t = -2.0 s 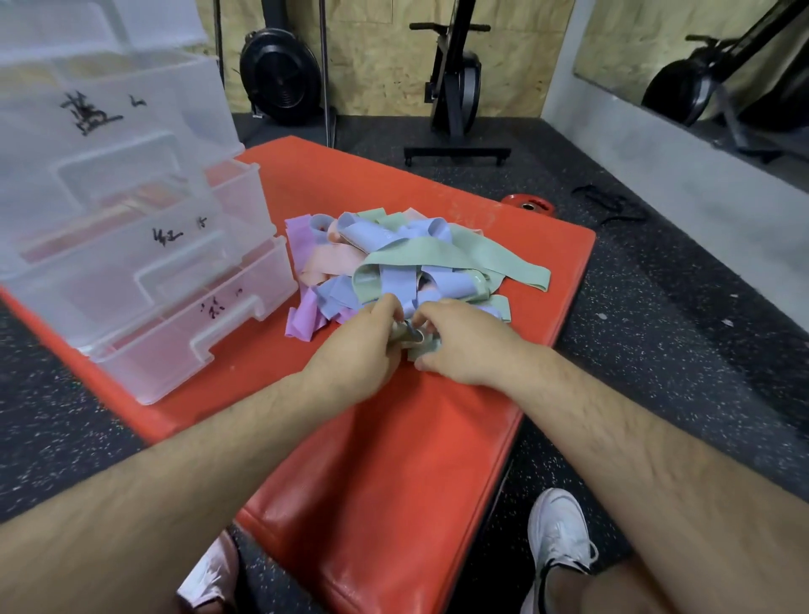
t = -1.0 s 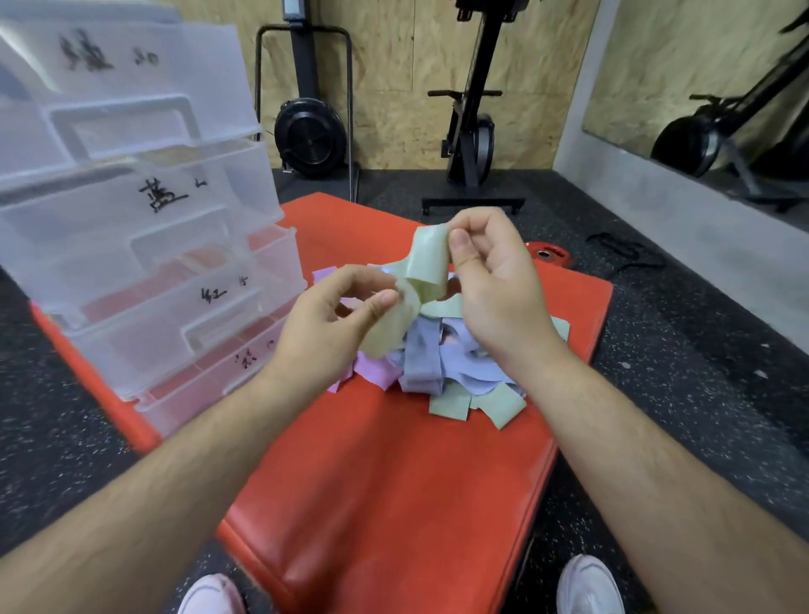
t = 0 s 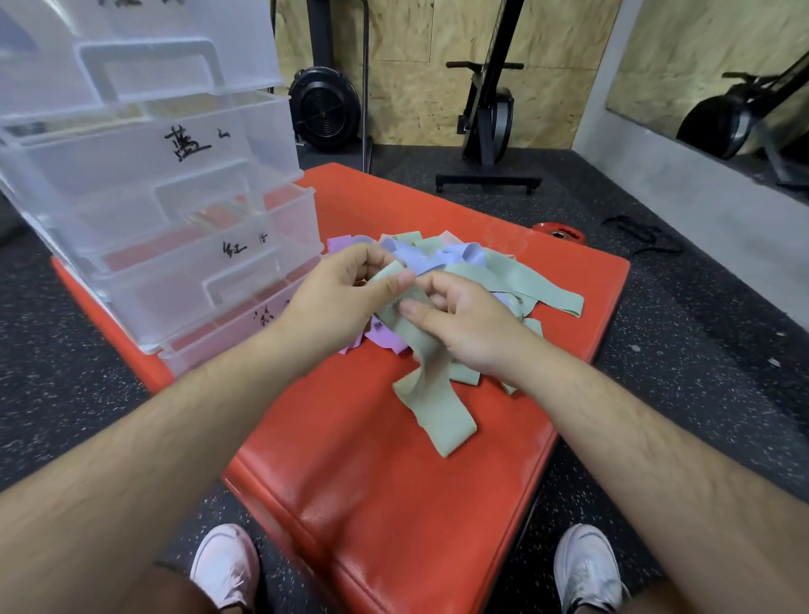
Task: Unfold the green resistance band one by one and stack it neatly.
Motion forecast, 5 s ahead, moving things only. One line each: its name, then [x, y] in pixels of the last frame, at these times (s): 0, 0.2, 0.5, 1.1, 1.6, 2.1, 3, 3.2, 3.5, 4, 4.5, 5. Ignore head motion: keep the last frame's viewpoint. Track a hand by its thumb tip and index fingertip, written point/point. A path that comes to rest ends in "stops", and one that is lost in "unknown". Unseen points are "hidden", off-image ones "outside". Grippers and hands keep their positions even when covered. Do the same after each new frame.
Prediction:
green resistance band: [427, 361] [428, 351] [408, 388] [392, 427] stops
green resistance band: [487, 273] [487, 273] [487, 273] [487, 273] [487, 273] [487, 273] [487, 273] [487, 273] [487, 273] [418, 245] [411, 375] [376, 371]
left hand: [411, 269]/[398, 278] [377, 279]/[366, 290] [305, 332]/[292, 343] [301, 411]/[281, 401] [290, 423]/[284, 414] [290, 424]/[304, 416] [414, 315]/[410, 306] [420, 316]/[412, 310] [404, 298]/[410, 283] [384, 261]/[391, 243] [381, 331]/[376, 316] [334, 348]/[315, 344]
right hand: [403, 304]/[399, 301] [400, 340]/[408, 338] [471, 418]/[476, 402] [492, 429]/[494, 424] [488, 427]/[498, 416] [490, 428]/[499, 421] [444, 314]/[436, 303] [433, 323]/[430, 307] [430, 319]/[423, 281] [451, 254]/[451, 246] [377, 346]/[376, 332] [373, 385]/[408, 381]

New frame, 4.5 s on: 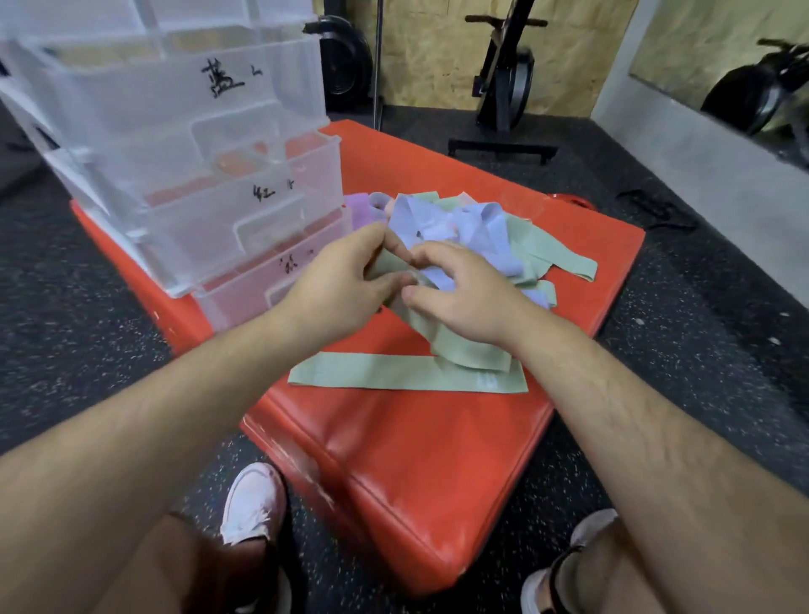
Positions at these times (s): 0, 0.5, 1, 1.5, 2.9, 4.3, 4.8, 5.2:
green resistance band: [432, 323] [401, 317] [402, 339] [404, 365] [410, 372] stops
green resistance band: hidden hidden hidden hidden hidden [463, 225] [406, 273] [369, 275]
left hand: [408, 278]/[404, 262] [360, 293]/[342, 288] [310, 324]/[302, 321] [313, 349]/[314, 347] [432, 322]/[436, 305] [442, 228]/[440, 244] [375, 258]/[387, 271] [281, 249]/[298, 255]
right hand: [403, 292]/[402, 279] [397, 329]/[431, 327] [516, 351]/[514, 340] [511, 370]/[507, 362] [471, 318]/[472, 292] [460, 264]/[440, 272] [405, 273]/[410, 276] [444, 298]/[461, 297]

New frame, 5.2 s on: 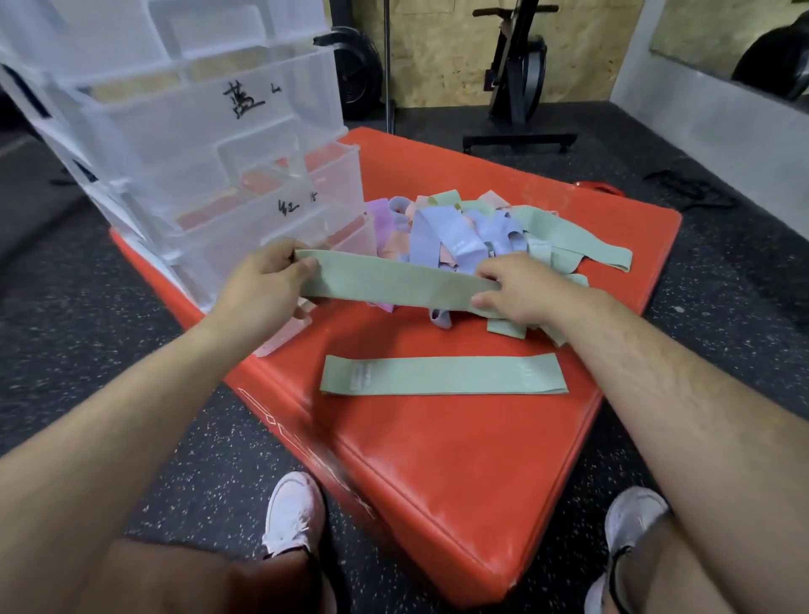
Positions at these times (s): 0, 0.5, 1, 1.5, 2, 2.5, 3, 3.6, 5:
green resistance band: [398, 282] [441, 289] [470, 350] [448, 398] [447, 403] [460, 410] [512, 377] stops
green resistance band: hidden hidden hidden hidden hidden hidden hidden [554, 247] [522, 281]
left hand: [308, 262]/[325, 266] [322, 276]/[338, 271] [339, 320]/[343, 311] [334, 368]/[333, 346] [335, 373]/[333, 353] [341, 373]/[350, 374] [489, 340]/[493, 336] [531, 266]/[508, 226] [508, 220]/[486, 235]
right hand: [473, 300]/[491, 297] [540, 284]/[545, 277] [564, 317]/[558, 288] [557, 365]/[545, 347] [549, 376]/[536, 360] [543, 371]/[538, 373] [553, 346]/[546, 348] [571, 219]/[557, 179] [535, 242]/[556, 220]

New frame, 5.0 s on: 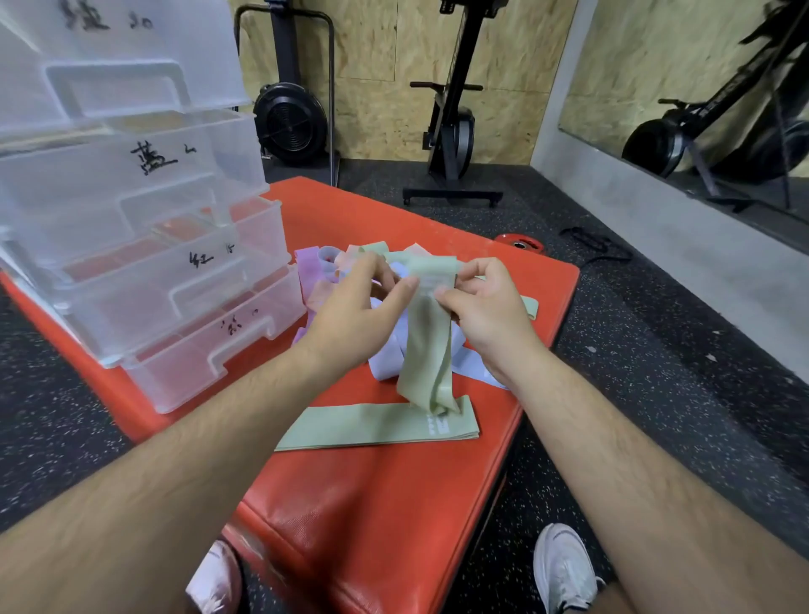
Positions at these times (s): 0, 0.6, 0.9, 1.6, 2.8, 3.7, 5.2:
green resistance band: [429, 332] [419, 359] [400, 357] [378, 356] [356, 438] [348, 431] [348, 431]
left hand: [412, 277]/[394, 289] [409, 306]/[391, 312] [388, 316]/[368, 320] [290, 321]/[275, 328] [254, 423]/[260, 419] [400, 444]/[405, 411] [420, 330]/[414, 321]
right hand: [440, 296]/[456, 277] [407, 314]/[396, 318] [394, 347]/[413, 353] [471, 361]/[473, 359] [451, 425]/[444, 418] [460, 440]/[444, 408] [455, 249]/[434, 231]

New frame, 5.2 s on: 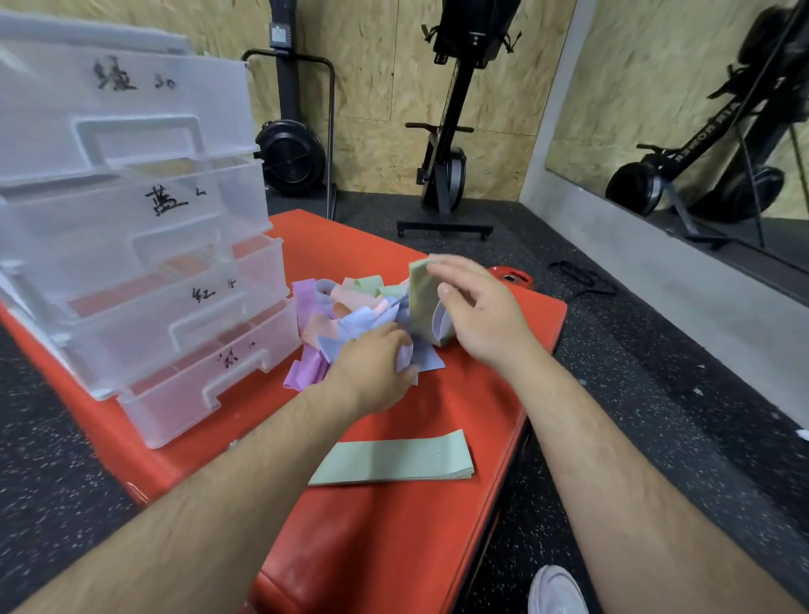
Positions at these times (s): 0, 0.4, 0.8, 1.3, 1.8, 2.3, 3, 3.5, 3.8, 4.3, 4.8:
green resistance band: [422, 297] [393, 335] [380, 381] [349, 397] [337, 409] [338, 374] [356, 408] [351, 457] [350, 461] [349, 464] [375, 461]
left hand: [414, 365]/[408, 355] [386, 294]/[361, 289] [371, 292]/[372, 311] [343, 328]/[345, 338] [313, 348]/[323, 318] [288, 334]/[289, 330] [247, 390]/[244, 386] [256, 438]/[249, 431] [248, 444]/[243, 436] [244, 455]/[258, 450] [357, 405]/[352, 387]
right hand: [449, 288]/[428, 270] [430, 283]/[410, 263] [393, 340]/[367, 327] [341, 370]/[353, 368] [315, 357]/[333, 327] [335, 379]/[353, 378] [462, 403]/[461, 398] [457, 452]/[454, 432] [451, 452]/[450, 440] [443, 449]/[440, 452] [406, 400]/[401, 395]

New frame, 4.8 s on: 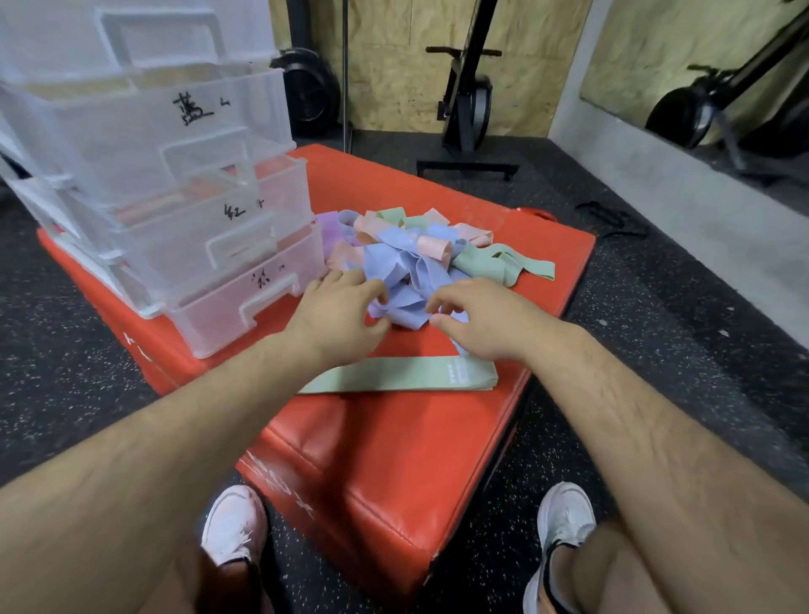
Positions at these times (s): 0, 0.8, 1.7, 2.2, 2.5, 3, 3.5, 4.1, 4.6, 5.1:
green resistance band: [487, 263] [487, 263] [479, 240] [458, 187] [421, 232] [405, 281] [393, 287] [399, 293] [391, 335] [386, 363]
left hand: [386, 318]/[380, 305] [442, 286]/[448, 274] [426, 283]/[432, 289] [444, 196]/[431, 177] [387, 226]/[396, 216] [372, 240]/[388, 231] [356, 244]/[370, 242] [298, 263]/[301, 260] [282, 321]/[278, 320] [290, 350]/[287, 344]
right hand: [433, 316]/[428, 312] [498, 271]/[486, 258] [520, 252]/[506, 256] [490, 222]/[470, 184] [458, 251]/[437, 226] [392, 251]/[393, 236] [373, 275]/[378, 263] [470, 309]/[476, 296] [503, 333]/[492, 320] [490, 363]/[489, 344]

